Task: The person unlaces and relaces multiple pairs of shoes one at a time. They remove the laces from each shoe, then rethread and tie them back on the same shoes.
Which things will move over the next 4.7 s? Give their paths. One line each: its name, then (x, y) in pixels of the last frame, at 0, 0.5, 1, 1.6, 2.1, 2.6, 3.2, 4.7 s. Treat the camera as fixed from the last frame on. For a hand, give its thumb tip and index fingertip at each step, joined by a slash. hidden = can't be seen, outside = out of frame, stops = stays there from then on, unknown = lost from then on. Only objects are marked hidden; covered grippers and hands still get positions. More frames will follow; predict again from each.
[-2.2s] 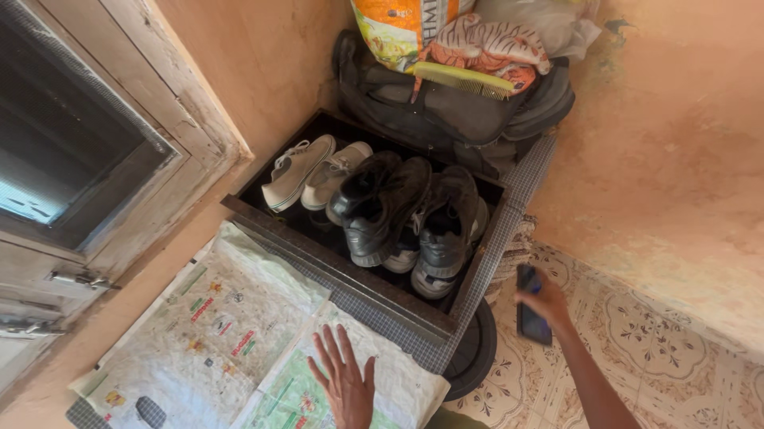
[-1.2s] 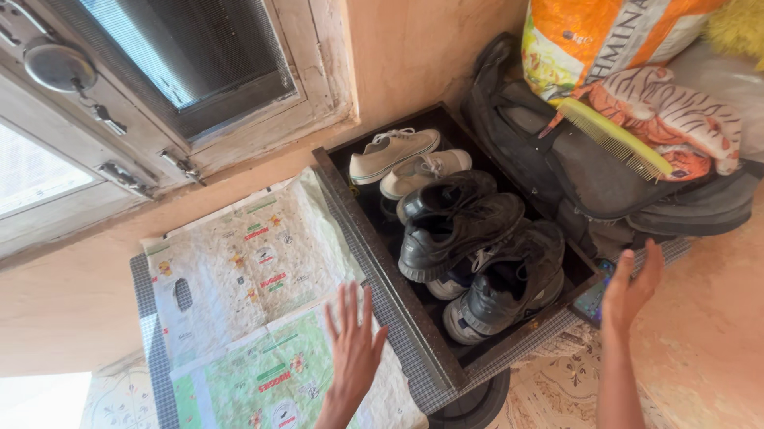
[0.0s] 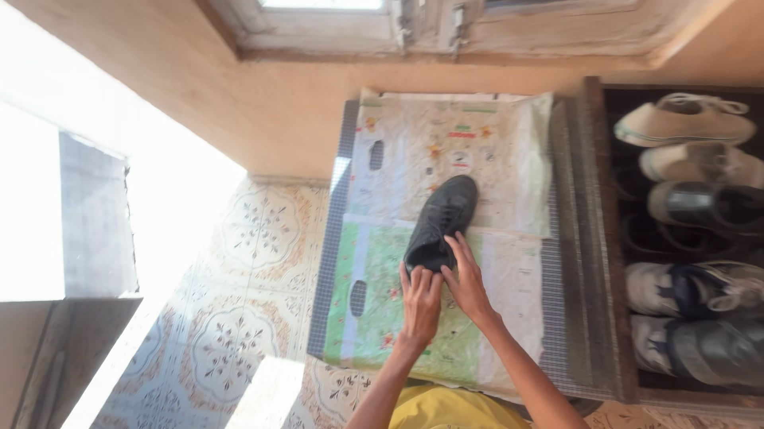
black leather sneaker: (442, 223) (424, 229) (432, 228) (428, 227) (431, 231) (432, 237) (434, 233) (418, 221)
black sneaker shoelace: (446, 214) (446, 214) (436, 222) (432, 222) (436, 225) (425, 216) (441, 227) (422, 219)
left hand: (438, 286)/(442, 272) (416, 243)/(418, 219) (429, 230)/(428, 227) (430, 252)/(425, 231) (441, 255)/(438, 248) (396, 202)/(409, 205) (437, 244)/(436, 238) (415, 246)/(412, 233)
right hand: (443, 266)/(449, 234) (445, 270)/(443, 236) (457, 258)/(447, 233) (445, 249)/(442, 236) (451, 244)/(450, 236) (449, 244)/(450, 245) (449, 260)/(462, 229) (431, 252)/(430, 241)

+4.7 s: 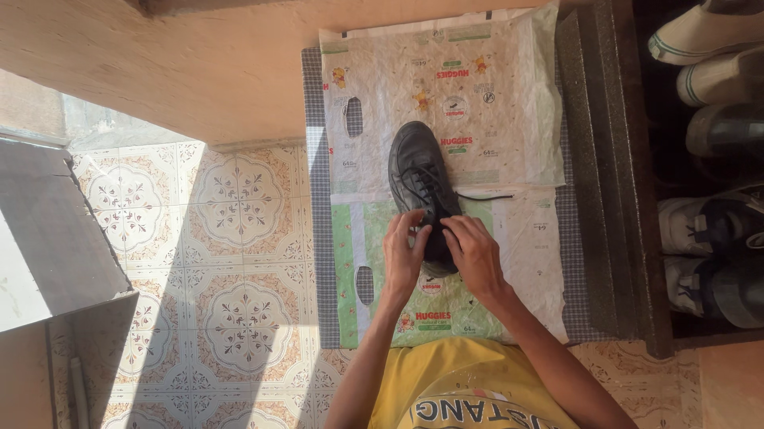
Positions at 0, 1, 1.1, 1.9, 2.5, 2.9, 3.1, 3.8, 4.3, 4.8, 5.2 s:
black leather sneaker: (426, 197) (425, 197) (424, 198) (433, 202) (437, 197) (440, 204) (438, 202) (434, 207) (430, 211) (434, 204) (436, 207)
black sneaker shoelace: (427, 188) (427, 188) (427, 189) (423, 194) (431, 187) (437, 202) (433, 192) (429, 207) (426, 212) (428, 185) (421, 199)
left hand: (427, 228)/(421, 212) (432, 226)/(421, 200) (436, 222)/(419, 215) (364, 196)/(369, 194) (460, 210)/(461, 205) (433, 276)/(433, 277) (444, 223)/(446, 213) (418, 211)/(428, 232) (416, 235)/(414, 231) (437, 204)/(434, 200) (412, 180)/(404, 212)
right hand: (448, 234)/(446, 222) (437, 221)/(431, 207) (442, 220)/(437, 206) (468, 207)/(476, 183) (476, 206)/(487, 176) (483, 202)/(503, 170) (476, 204)/(488, 173) (471, 217)/(463, 196) (463, 215)/(457, 194) (456, 218)/(455, 189) (468, 216)/(454, 187)

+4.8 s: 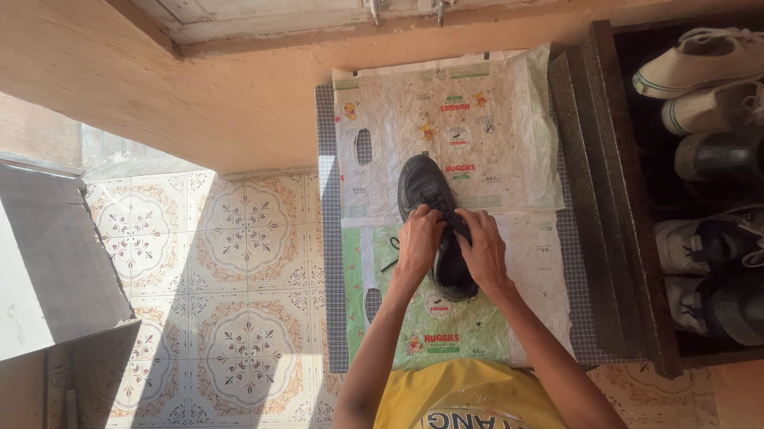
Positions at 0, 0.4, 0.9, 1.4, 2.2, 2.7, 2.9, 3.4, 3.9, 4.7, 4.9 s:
black sneaker shoelace: (432, 205) (427, 216) (421, 205) (436, 216) (420, 224) (426, 216) (409, 210) (400, 218) (427, 228) (373, 237) (384, 233)
left hand: (441, 223)/(439, 219) (419, 198)/(411, 228) (450, 225)/(447, 213) (439, 237)/(439, 241) (405, 241)/(402, 233) (421, 198)/(419, 224) (355, 191)/(358, 222) (449, 222)/(446, 208) (419, 227)/(424, 243) (435, 209)/(428, 197) (445, 206)/(438, 208)
right hand: (459, 236)/(458, 208) (470, 235)/(457, 207) (462, 221)/(463, 212) (465, 221)/(466, 210) (461, 223)/(462, 207) (467, 235)/(455, 207) (467, 233)/(456, 206) (462, 217)/(462, 208) (466, 212)/(469, 206) (461, 220)/(460, 196) (465, 221)/(459, 195)

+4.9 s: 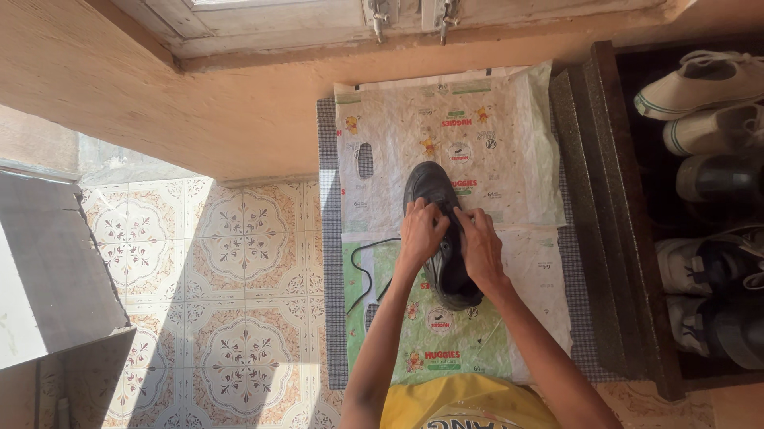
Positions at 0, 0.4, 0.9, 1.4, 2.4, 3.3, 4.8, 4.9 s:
black leather sneaker: (444, 231) (442, 237) (446, 236) (450, 239) (454, 233) (451, 249) (453, 236) (452, 236)
black sneaker shoelace: (382, 243) (409, 222) (392, 217) (400, 217) (388, 246) (406, 203) (431, 214) (431, 214)
left hand: (443, 218)/(436, 219) (374, 198)/(377, 227) (445, 228)/(447, 215) (437, 228)/(441, 229) (443, 215)/(444, 204) (354, 202)/(350, 191) (454, 262)/(449, 247) (456, 267)/(454, 254)
right hand: (464, 233)/(458, 207) (465, 232)/(455, 211) (467, 224)/(465, 212) (472, 222)/(470, 214) (469, 224)/(469, 207) (454, 205)/(449, 220) (497, 252)/(504, 230) (489, 251)/(491, 232)

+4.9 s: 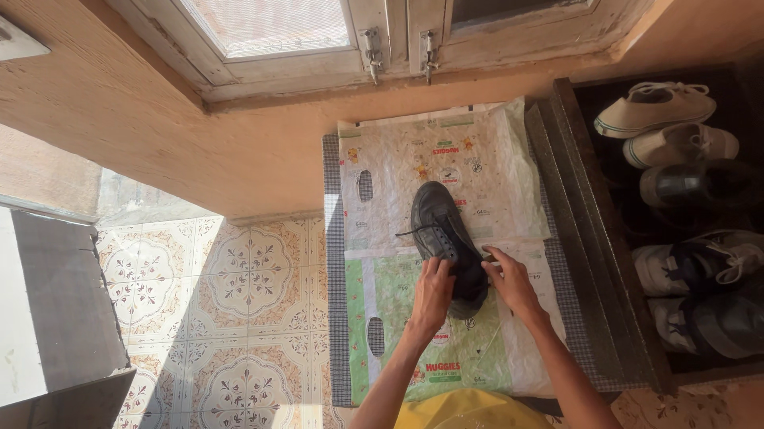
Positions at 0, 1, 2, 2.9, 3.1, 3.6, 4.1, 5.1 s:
black leather sneaker: (449, 247) (447, 245) (391, 171) (384, 162) stops
black sneaker shoelace: (427, 229) (492, 284) hidden hidden (398, 197) stops
dusty black dress shoe: (686, 198) (686, 198) (686, 198) (539, 227) (466, 257) (458, 266) stops
thin black shoelace: hidden hidden hidden (556, 207) (556, 207) (466, 273) (471, 224) (450, 250)
left hand: (454, 278)/(452, 265) (453, 288)/(455, 285) (386, 231)/(386, 219) (461, 242)/(462, 229) (462, 253)/(462, 238) (465, 252)/(458, 246) (466, 223)/(465, 224) (459, 279)/(453, 271)
right hand: (484, 263)/(485, 246) (459, 312)/(451, 300) (628, 240)/(644, 221) (529, 288)/(546, 280) (471, 313)/(474, 304) (483, 289)/(484, 281) (475, 288)/(471, 275) (468, 270)/(468, 268)

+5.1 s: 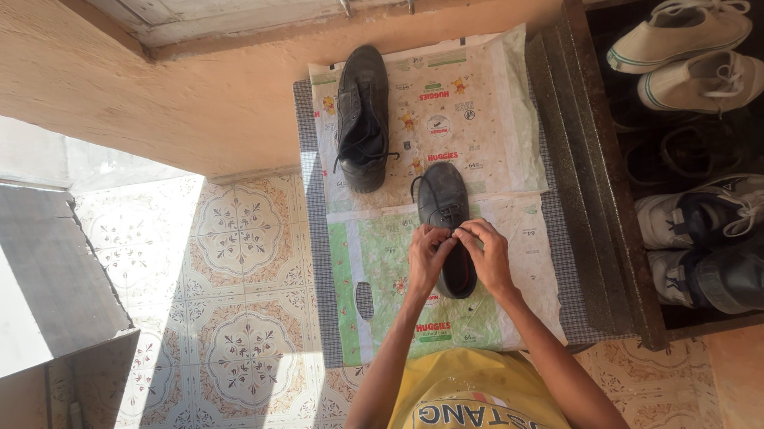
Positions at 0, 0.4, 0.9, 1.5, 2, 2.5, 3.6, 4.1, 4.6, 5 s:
thin black shoelace: (442, 214) (452, 231) (447, 228) (454, 249) (481, 212) (482, 206) (448, 220) (444, 222) stops
left hand: (453, 243)/(447, 234) (445, 251)/(446, 246) (447, 253)/(441, 242) (371, 235)/(384, 257) (456, 245)/(456, 235) (446, 228)/(424, 255) (459, 245)/(456, 228) (463, 247)/(467, 235) (462, 254)/(460, 237) (464, 276)/(457, 272)
right hand: (462, 233)/(463, 231) (478, 214)/(471, 221) (460, 256)/(462, 246) (527, 227)/(523, 237) (466, 270)/(484, 234) (469, 252)/(474, 213) (471, 242)/(469, 229) (474, 242)/(469, 233) (473, 242)/(470, 229) (472, 240)/(471, 222)

